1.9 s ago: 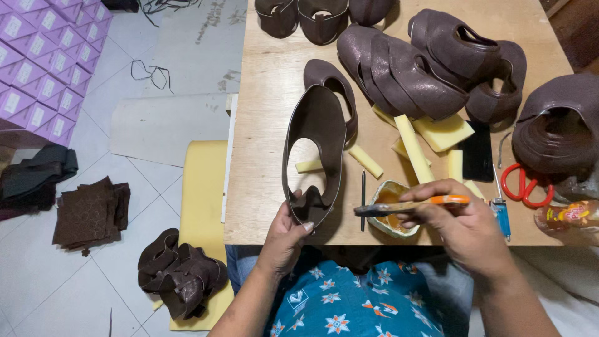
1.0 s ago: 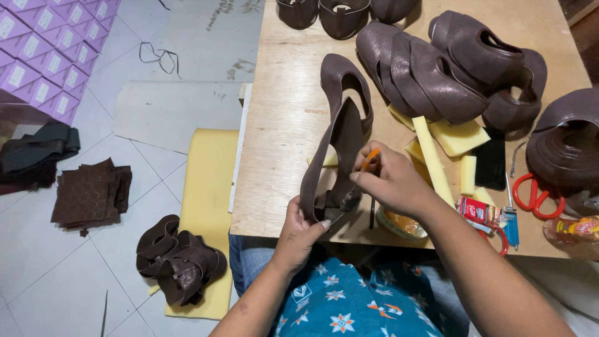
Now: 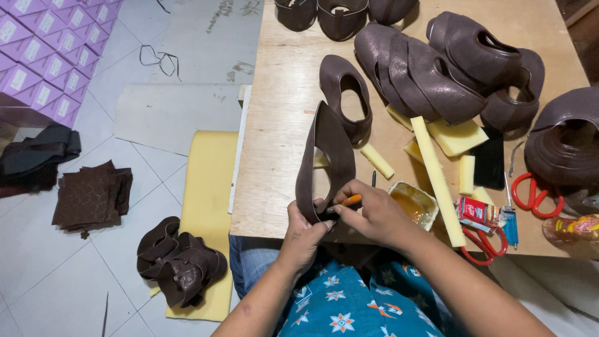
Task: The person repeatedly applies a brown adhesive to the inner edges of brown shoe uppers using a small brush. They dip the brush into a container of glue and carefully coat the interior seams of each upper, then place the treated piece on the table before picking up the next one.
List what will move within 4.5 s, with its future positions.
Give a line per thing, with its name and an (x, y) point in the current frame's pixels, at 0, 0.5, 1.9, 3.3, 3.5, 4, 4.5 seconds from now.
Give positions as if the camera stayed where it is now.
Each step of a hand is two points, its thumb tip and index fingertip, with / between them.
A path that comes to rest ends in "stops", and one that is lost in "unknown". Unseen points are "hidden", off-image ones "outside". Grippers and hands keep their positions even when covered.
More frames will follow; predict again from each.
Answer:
brown shoe upper: (325, 164) (331, 167) (303, 164) (302, 154) (305, 155) (305, 175) (310, 245)
orange-handled glue brush: (344, 203) (343, 197) (437, 209) (341, 167) (346, 162) (358, 169) (351, 180)
left hand: (328, 223)/(312, 198) (329, 227)/(319, 204) (338, 212)/(347, 240) (324, 179)/(320, 174) (325, 179)/(321, 176) (326, 169)/(328, 141) (346, 207)/(353, 187)
right hand: (336, 211)/(341, 199) (344, 188)/(344, 189) (432, 209)/(436, 196) (332, 175)/(350, 179) (345, 171)/(350, 169) (354, 182)/(353, 175) (349, 191)/(340, 178)

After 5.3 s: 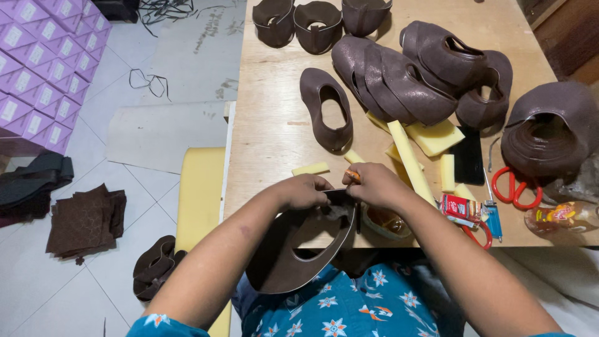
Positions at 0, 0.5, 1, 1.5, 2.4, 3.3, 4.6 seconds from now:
brown shoe upper: (301, 243) (286, 265) (283, 256) (293, 242) (296, 250) (302, 253) (291, 183)
orange-handled glue brush: (353, 175) (428, 210) (423, 230) (334, 209) (339, 209) (317, 202) (307, 173)
left hand: (330, 202)/(337, 197) (307, 225)/(307, 225) (295, 209)/(289, 206) (297, 216)/(292, 209) (303, 202)/(300, 199) (302, 179)/(308, 192) (255, 183)/(259, 165)
right hand: (349, 191)/(347, 182) (430, 201)/(419, 198) (410, 224)/(417, 220) (332, 217)/(329, 204) (338, 219)/(336, 208) (323, 227)/(317, 214) (311, 178)/(307, 168)

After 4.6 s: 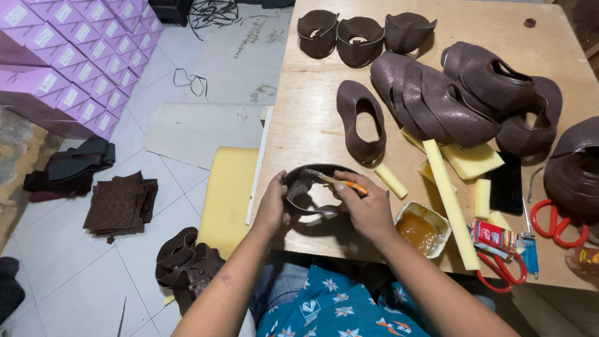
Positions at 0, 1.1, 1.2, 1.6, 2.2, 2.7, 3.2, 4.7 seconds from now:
brown shoe upper: (316, 190) (311, 211) (312, 212) (315, 217) (314, 213) (315, 207) (311, 223) (309, 222)
orange-handled glue brush: (335, 182) (324, 200) (319, 204) (317, 212) (327, 219) (312, 225) (329, 230) (328, 213)
left hand: (282, 186)/(287, 169) (272, 197)/(284, 172) (273, 198)/(285, 173) (278, 202)/(284, 168) (286, 194)/(292, 178) (280, 206)/(283, 181) (276, 210)/(284, 184) (285, 208)/(297, 201)
right hand: (339, 187)/(336, 177) (334, 199)/(328, 195) (325, 206)/(322, 199) (323, 211)/(318, 208) (335, 224)/(324, 210) (320, 230)/(319, 223) (327, 244)/(326, 226) (329, 224)/(324, 214)

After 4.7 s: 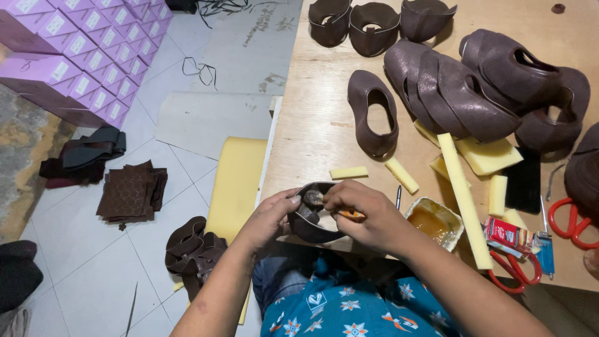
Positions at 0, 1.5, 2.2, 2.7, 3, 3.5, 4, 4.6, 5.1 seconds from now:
brown shoe upper: (316, 215) (345, 220) (340, 219) (338, 217) (330, 213) (350, 226) (314, 147) (466, 26) (506, 13)
orange-handled glue brush: (337, 207) (414, 228) (373, 225) (386, 229) (382, 217) (387, 229) (550, 212) (546, 270) (538, 294)
left hand: (293, 200)/(305, 194) (302, 188)/(312, 185) (306, 192)/(317, 186) (291, 186)/(303, 186) (292, 189)/(300, 183) (303, 196)/(314, 188) (246, 140)/(263, 138) (444, 28)/(450, 28) (479, 13)/(476, 29)
right hand: (337, 218)/(332, 209) (433, 264)/(412, 221) (385, 249)/(382, 237) (396, 250)/(392, 242) (396, 243)/(389, 234) (418, 251)/(414, 248) (587, 241)/(585, 235) (585, 298)/(580, 284) (565, 315)/(569, 304)

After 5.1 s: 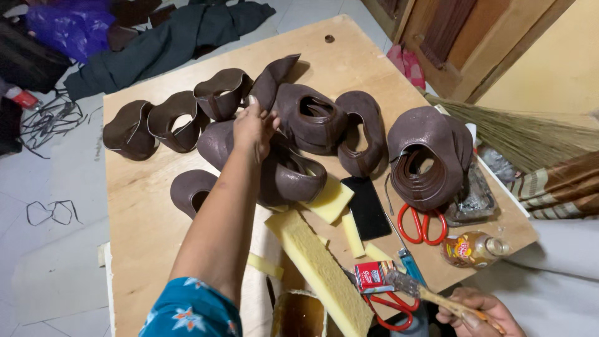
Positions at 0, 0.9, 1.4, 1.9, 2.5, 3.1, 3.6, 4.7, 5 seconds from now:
brown shoe upper: (273, 80) (268, 91) stops
brown shoe upper: (191, 192) (191, 192) (191, 192) (191, 192) (191, 192) (191, 192) (191, 192) outside outside
orange-handled glue brush: (440, 301) (359, 328) outside (389, 331) (438, 313) (375, 318) (390, 302) (336, 294) (344, 293)
square glue container: (299, 316) (299, 316) (299, 316) outside outside outside (306, 329) stops
large yellow foam slab: (320, 273) (320, 273) (320, 273) (320, 273) (352, 254) stops
left hand: (252, 88)/(263, 97) (222, 319)/(233, 330) (243, 324)/outside outside/(277, 299) outside/(286, 306) (298, 334)/(289, 305) (237, 255)/(249, 271) (267, 336)/(278, 326) (227, 324)/(239, 317)
right hand: (467, 310)/(463, 298) outside/(377, 328) outside (373, 336)/(367, 299) (423, 314)/(419, 273) (358, 331)/(346, 307) (372, 310)/(364, 290) (323, 319)/(321, 315) (334, 312)/(330, 316)

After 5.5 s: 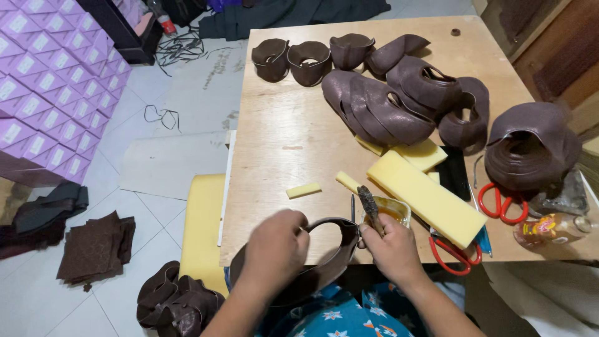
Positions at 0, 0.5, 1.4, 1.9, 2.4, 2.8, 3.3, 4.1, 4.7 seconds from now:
brown shoe upper: (309, 260) (284, 253) (286, 246) stops
orange-handled glue brush: (373, 213) (353, 211) (347, 200) (397, 205) (403, 215) (403, 212) (369, 224) (330, 217) (339, 210)
left hand: (301, 232)/(303, 229) (343, 237)/(328, 234) (317, 236)/(311, 228) (310, 226)/(305, 200) (310, 227)/(301, 200) (308, 227)/(297, 201) (309, 229)/(296, 201) (304, 216)/(297, 203) (300, 221)/(295, 204)
right hand: (363, 225)/(363, 230) (350, 224)/(353, 228) (347, 212)/(355, 206) (406, 221)/(401, 200) (403, 221)/(410, 211) (403, 220)/(408, 210) (374, 234)/(373, 220) (334, 220)/(334, 213) (349, 213)/(344, 205)

